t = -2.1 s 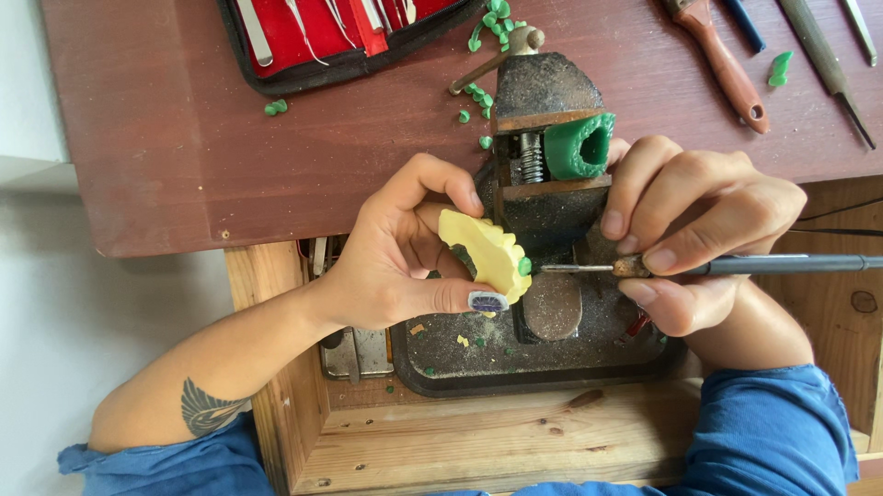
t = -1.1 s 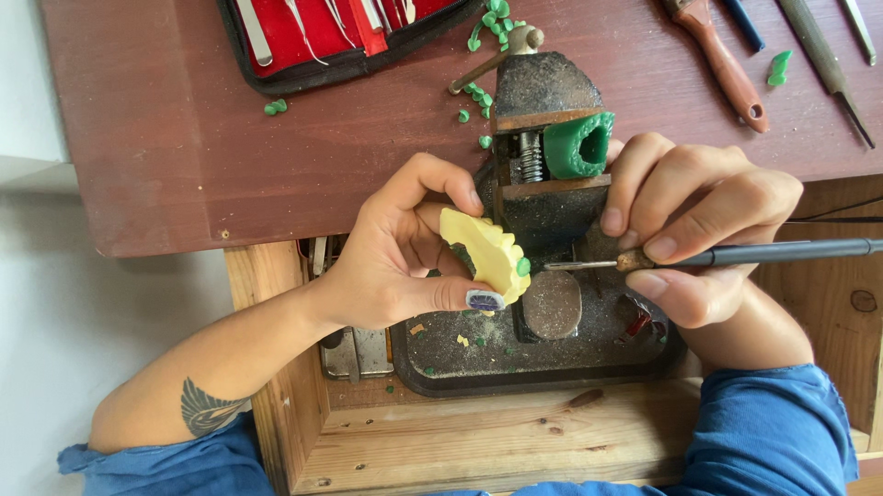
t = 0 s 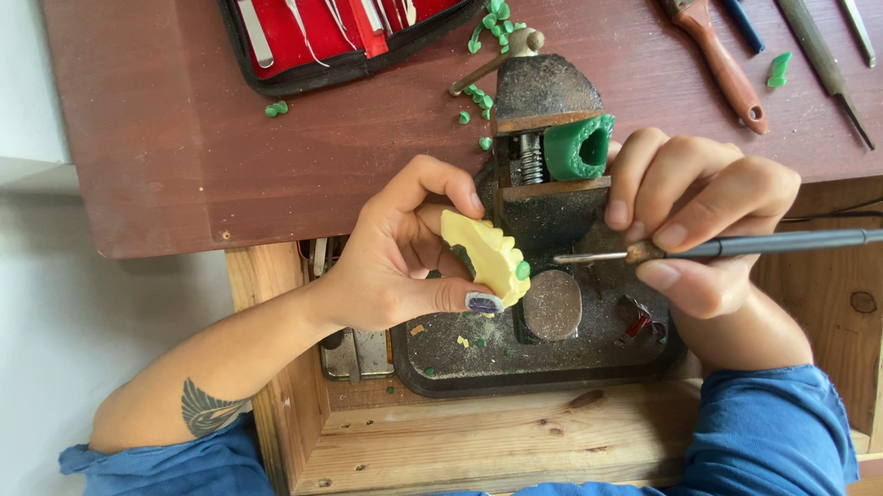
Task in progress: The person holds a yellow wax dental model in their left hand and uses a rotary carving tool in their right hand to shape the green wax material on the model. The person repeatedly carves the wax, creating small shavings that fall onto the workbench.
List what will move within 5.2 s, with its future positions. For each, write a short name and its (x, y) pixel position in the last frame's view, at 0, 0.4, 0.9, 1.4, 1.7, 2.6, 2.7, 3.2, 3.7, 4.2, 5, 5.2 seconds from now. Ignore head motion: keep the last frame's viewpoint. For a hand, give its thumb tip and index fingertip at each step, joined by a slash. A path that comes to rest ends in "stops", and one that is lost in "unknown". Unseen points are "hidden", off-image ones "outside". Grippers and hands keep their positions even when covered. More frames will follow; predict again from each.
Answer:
yellow dental model with green wax: (490, 256) (482, 258) (482, 260) (478, 269) (468, 264) (458, 274) (458, 275) (462, 267) (444, 277) (454, 240) (474, 262) (484, 263)
gray-handled wax carving pen: (723, 247) (766, 170) (756, 152) stops
left hand: (482, 303)/(471, 215) (478, 301)/(474, 220) (470, 298)/(472, 228) (467, 290)/(467, 254) (462, 280)/(443, 251) (442, 292)/(436, 274) (443, 291)/(435, 276) (450, 260)/(435, 290) (438, 291)/(406, 272) (446, 261)/(416, 217) (483, 312)/(463, 226) (487, 321)/(477, 217)
right hand: (651, 267)/(680, 241) (735, 188)/(747, 155) (721, 166)/(736, 131) (713, 165)/(734, 130) (711, 170)/(731, 131) (704, 173)/(730, 133) (703, 172)/(729, 132) stops

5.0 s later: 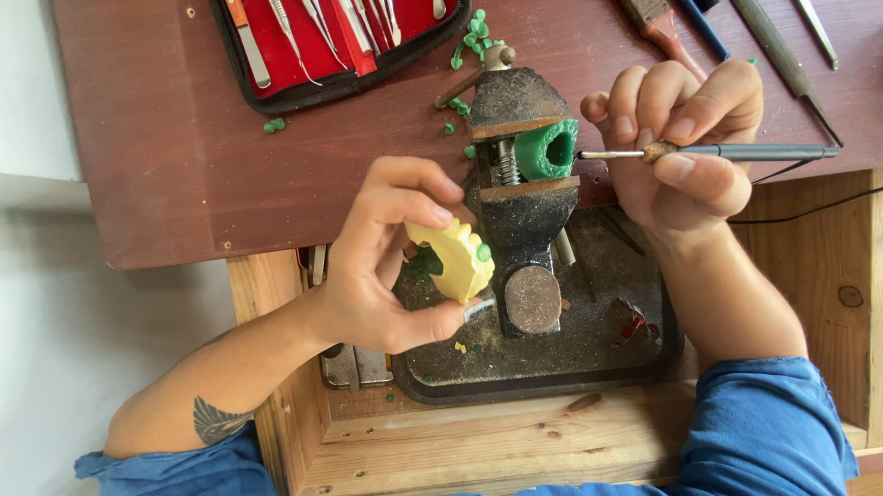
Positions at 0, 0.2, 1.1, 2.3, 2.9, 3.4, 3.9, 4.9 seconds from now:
yellow dental model with green wax: (455, 258) (464, 258) (487, 276) (483, 278) (477, 279) (482, 290) stops
gray-handled wax carving pen: (708, 153) (708, 153) (707, 152) (716, 155) (682, 280) (676, 279) stops
left hand: (466, 305)/(442, 224) (468, 313)/(455, 215) (485, 324)/(483, 240) (479, 324)/(482, 243) (467, 317)/(487, 245) (468, 330)/(495, 258) stops
right hand: (666, 168)/(688, 134) (667, 163)/(691, 135) (665, 165)/(689, 133) (681, 163)/(699, 135) (614, 300)/(642, 284) (607, 305)/(639, 291) (600, 304)/(633, 293) (599, 304)/(629, 290)

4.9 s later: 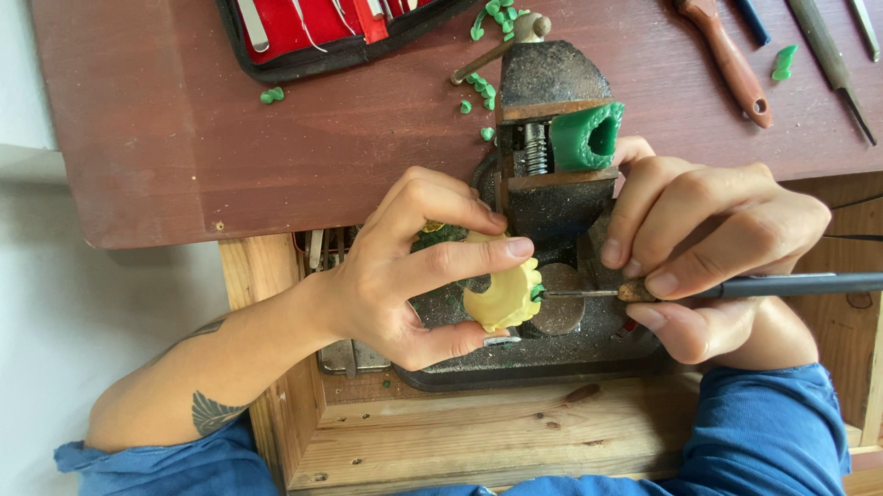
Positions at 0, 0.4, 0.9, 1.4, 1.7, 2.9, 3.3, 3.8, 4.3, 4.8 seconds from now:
gray-handled wax carving pen: (717, 288) (717, 285) (719, 284) (718, 285) (718, 282) (720, 273) (718, 271) (728, 268) (722, 294) (721, 291)
left hand: (488, 330)/(520, 254) (489, 329)/(519, 255) (489, 328)/(518, 253) (491, 328)/(519, 252) (493, 328)/(518, 255) (488, 336)/(518, 255) (494, 330)/(519, 257) (491, 334)/(515, 272) (497, 318)/(511, 282) (499, 319)/(514, 283)
right hand: (631, 309)/(665, 296) (633, 304)/(668, 291) (636, 305)/(675, 290) (632, 306)/(667, 292) (632, 306)/(670, 286) (642, 292)/(669, 274) (636, 289)/(666, 273) (663, 294)/(679, 273) (642, 321)/(670, 300) (642, 315)/(671, 295)

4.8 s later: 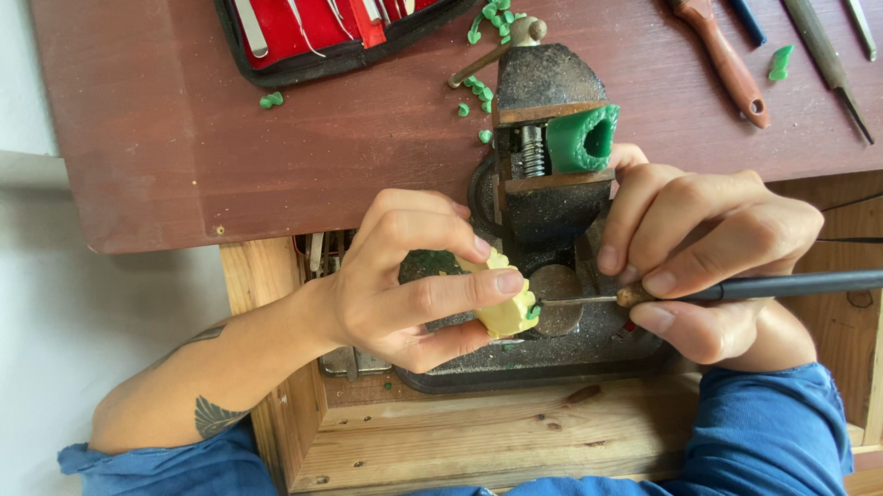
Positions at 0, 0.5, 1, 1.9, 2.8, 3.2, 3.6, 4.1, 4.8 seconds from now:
yellow dental model with green wax: (502, 300) (478, 299) (456, 274) (485, 300) (471, 270) (458, 277) (442, 269) (482, 269) (490, 273)
gray-handled wax carving pen: (717, 291) (769, 194) (745, 155) stops
left hand: (497, 320)/(512, 285) (498, 321)/(483, 309) (471, 279)/(467, 282) (480, 302)/(478, 298) (474, 292)/(462, 265) (459, 293)/(441, 261) (447, 291)/(405, 268) (486, 309)/(462, 262) (493, 307)/(492, 266)
right hand: (639, 316)/(667, 295) (736, 211)/(757, 173) (708, 171)/(740, 136) (699, 176)/(734, 142) stops

